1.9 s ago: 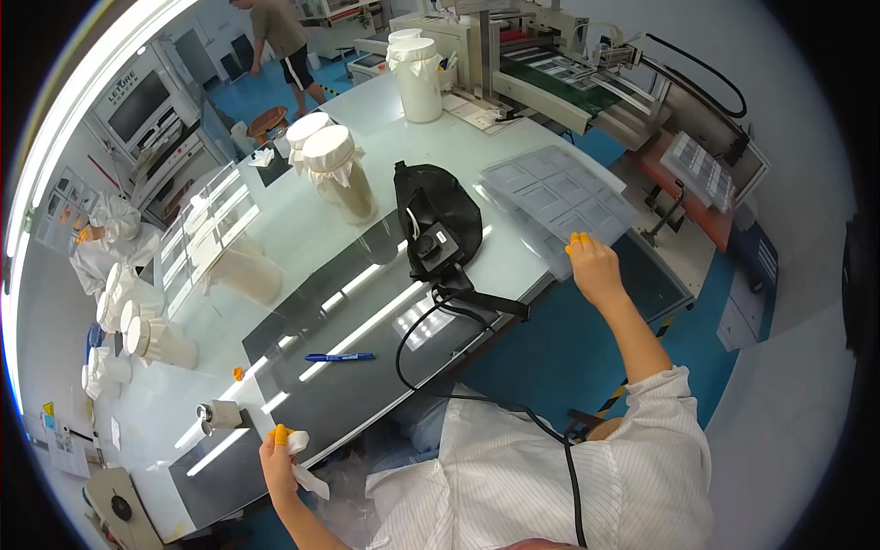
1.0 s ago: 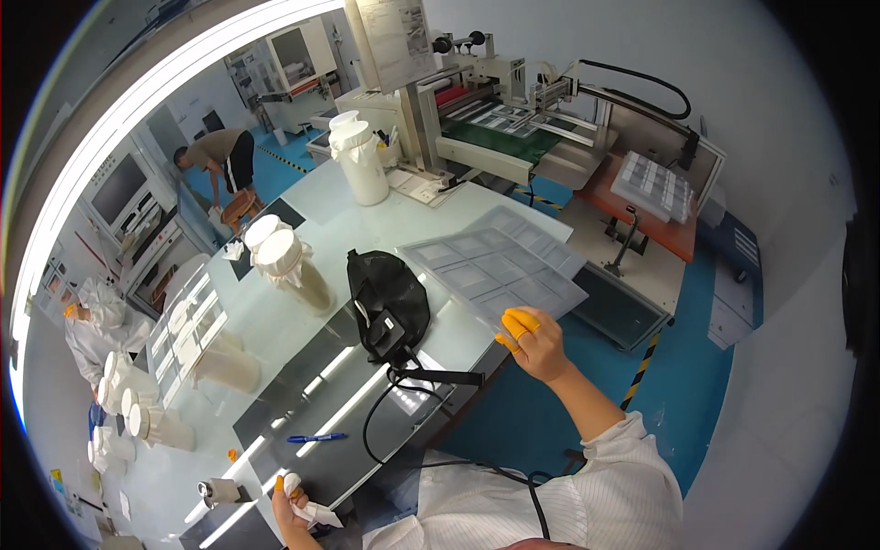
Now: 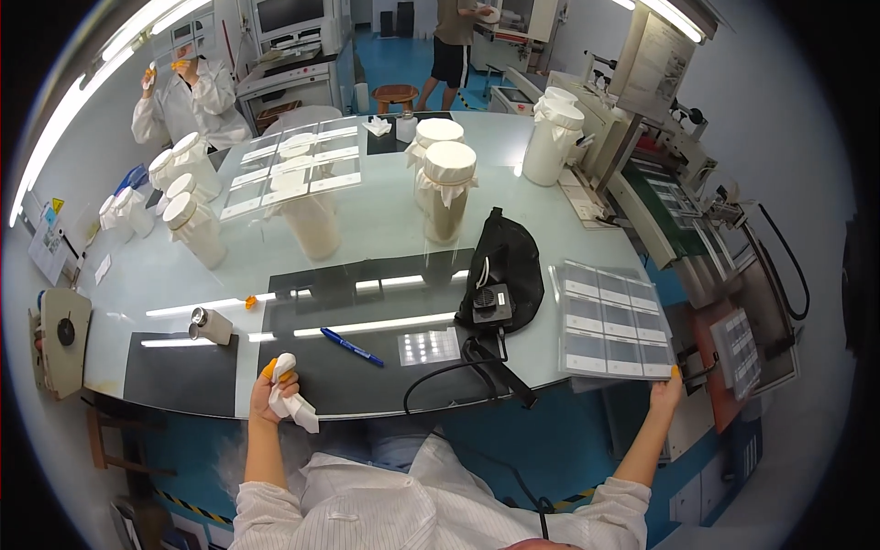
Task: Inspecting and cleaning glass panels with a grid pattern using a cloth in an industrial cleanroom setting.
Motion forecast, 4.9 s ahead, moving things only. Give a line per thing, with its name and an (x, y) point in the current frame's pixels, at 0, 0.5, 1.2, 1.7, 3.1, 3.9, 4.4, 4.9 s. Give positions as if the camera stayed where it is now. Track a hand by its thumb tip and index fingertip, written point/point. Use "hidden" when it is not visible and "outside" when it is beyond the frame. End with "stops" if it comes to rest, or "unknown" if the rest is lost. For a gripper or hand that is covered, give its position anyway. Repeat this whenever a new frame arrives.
clear panel with printed grid: (615, 322) (606, 319) (607, 321) (604, 323) (498, 351) (289, 367) (280, 446) (295, 436)
white wiping cloth: (289, 397) (289, 391) (217, 321) (205, 335) stops
left hand: (272, 359)/(281, 368) (279, 363)/(285, 355) (211, 319)/(201, 300) (192, 322)/(192, 311) (414, 373)/(432, 357) (215, 405)/(207, 385) (250, 353)/(230, 345) (279, 357)/(260, 354)
right hand: (677, 366)/(670, 361) (574, 360)/(596, 343) (569, 367)/(593, 352) (563, 368)/(580, 356) (457, 421)/(475, 411) (376, 360)/(358, 348) (369, 437)/(349, 411) (384, 444)/(372, 429)

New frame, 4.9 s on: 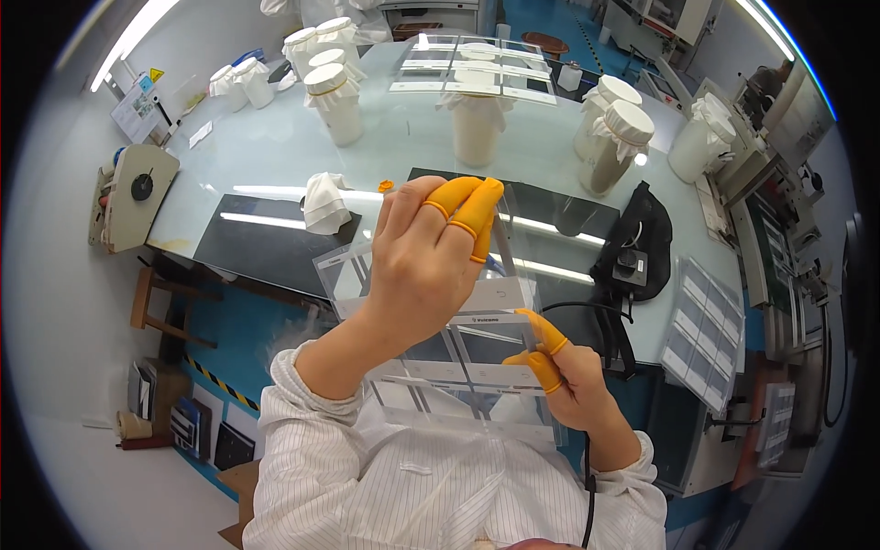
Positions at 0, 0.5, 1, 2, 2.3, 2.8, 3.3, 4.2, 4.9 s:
clear panel with printed grid: (451, 330) (454, 321) (465, 325) (482, 325) (492, 317) (481, 322) (478, 324) (557, 203) (545, 194)
clear protective film: hidden hidden hidden hidden hidden (533, 236) (502, 281) (339, 393) hidden
left hand: (481, 234)/(466, 224) (489, 229)/(472, 224) (500, 236)/(492, 228) (502, 264)/(498, 256) (498, 277)/(496, 253) (531, 259)/(520, 249) (513, 303)/(500, 296) (334, 430)/(328, 428) (328, 320)/(338, 318)
right hand: (532, 367)/(526, 347) (532, 366)/(534, 360) (537, 368)/(539, 360) (550, 349)/(545, 320) (573, 339)/(565, 312) (560, 351)/(552, 325) (550, 285)/(547, 273) (729, 158)/(710, 146) (718, 157)/(696, 146)

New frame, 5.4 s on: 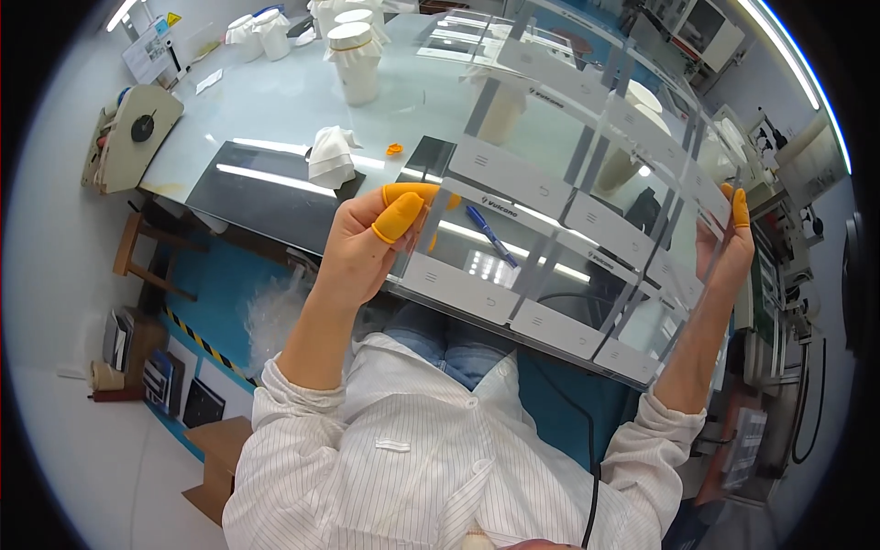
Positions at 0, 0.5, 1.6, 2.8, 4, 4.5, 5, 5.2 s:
clear panel with printed grid: (577, 199) (568, 170) (599, 250) (572, 207) hidden (726, 9) (728, 66) (747, 90)
clear protective film: hidden hidden hidden (655, 179) (316, 353) hidden hidden hidden
left hand: (397, 205)/(429, 193) (419, 215)/(423, 182) (647, 86)/(668, 31) (604, 196)/(614, 171) (302, 359)/(296, 366) (323, 397)/(321, 399) (398, 201)/(398, 185) (430, 190)/(427, 167)
right hand: (739, 203)/(728, 184) (725, 181)/(718, 162) (719, 269)/(736, 275) (717, 195)/(712, 182) unknown

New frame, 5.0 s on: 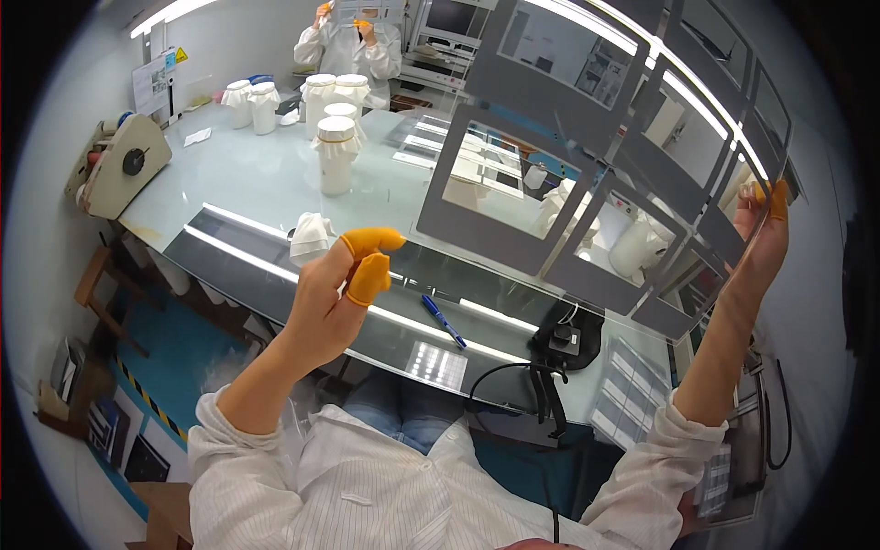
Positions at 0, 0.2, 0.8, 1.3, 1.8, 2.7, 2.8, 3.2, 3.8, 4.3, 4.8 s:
clear panel with printed grid: (633, 158) (629, 181) (595, 243) (582, 245) (571, 245) (582, 210) (585, 212) (585, 201) (601, 132) (596, 75) (514, 63)
white wiping cloth: (311, 236) (311, 236) (311, 236) (311, 236) (311, 236) (305, 241) (308, 234) (293, 259) (307, 254) (320, 250) (597, 227)
left hand: (385, 278)/(383, 267) (414, 269)/(411, 254) (412, 327)/(408, 318) (406, 317)/(403, 312) (401, 312)/(400, 309) (299, 209)/(297, 212) (292, 206)/(298, 208) (287, 226)/(296, 224) (296, 244)/(303, 232) (330, 226)/(340, 211) (571, 223)/(600, 192)
right hand: (772, 186)/(759, 181) (767, 216)/(760, 203) (734, 296)/(733, 283) (729, 320)/(733, 306) (720, 321)/(725, 304) (724, 269)/(729, 252) (726, 266)/(730, 250) (721, 245)/(724, 227) (764, 177)/(756, 167) (774, 139)/(774, 126) (737, 91)/(722, 73)

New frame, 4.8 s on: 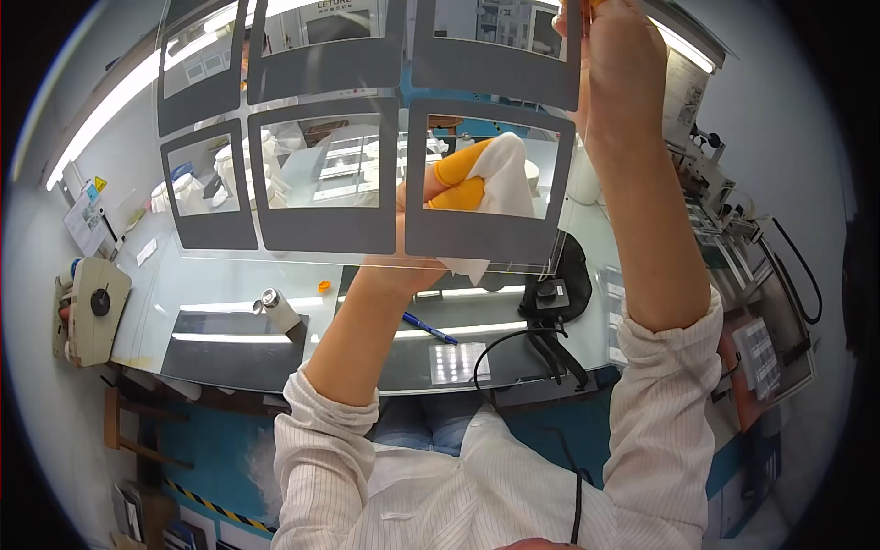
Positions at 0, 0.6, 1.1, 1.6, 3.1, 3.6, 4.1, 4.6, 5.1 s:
clear panel with printed grid: (344, 76) (381, 72) (468, 106) (446, 91) (399, 152) (405, 152) (399, 158) (394, 120) (342, 127)
white wiping cloth: (498, 192) (472, 319) (451, 258) (487, 277) (345, 347) (342, 357) (299, 348) (247, 343) (380, 286)
left hand: (460, 206)/(490, 153) (468, 302)/(466, 287) (444, 255)/(433, 255) (489, 266)/(484, 251) (341, 356)/(330, 344) (328, 346)/(329, 343) (268, 305)/(278, 302) (272, 312)/(273, 301) (364, 245)/(377, 231)
right hand: outside outside (617, 67)/(611, 59) (675, 89)/(674, 58) (582, 78)/(574, 53) (572, 71)/(564, 56) (577, 84)/(570, 52) (614, 66)/(606, 35) (589, 43)/(574, 23)

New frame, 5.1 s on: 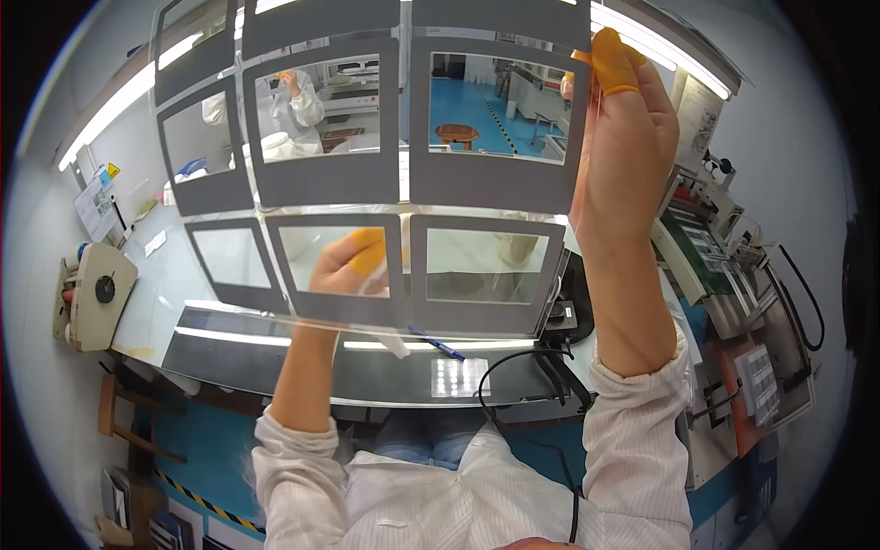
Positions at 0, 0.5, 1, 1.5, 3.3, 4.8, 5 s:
clear panel with printed grid: (351, 137) (314, 166) (296, 179) (300, 181) (407, 165) (506, 141) (496, 145)
white wiping cloth: (381, 302) (440, 307) (463, 256) (479, 262) (405, 340) (357, 387) (368, 357)
left hand: (368, 258)/(383, 245) (426, 264)/(457, 249) (447, 210)/(468, 168) (480, 255)/(483, 222) (517, 309)/(544, 266) (448, 386)/(436, 379) (469, 332)/(448, 323)
right hand: (605, 61)/(590, 40) (575, 72)/(557, 50) (578, 74)/(557, 71) (577, 84)/(558, 71) (634, 128)/(626, 121) (679, 128)/(662, 127) (676, 134)/(664, 133)

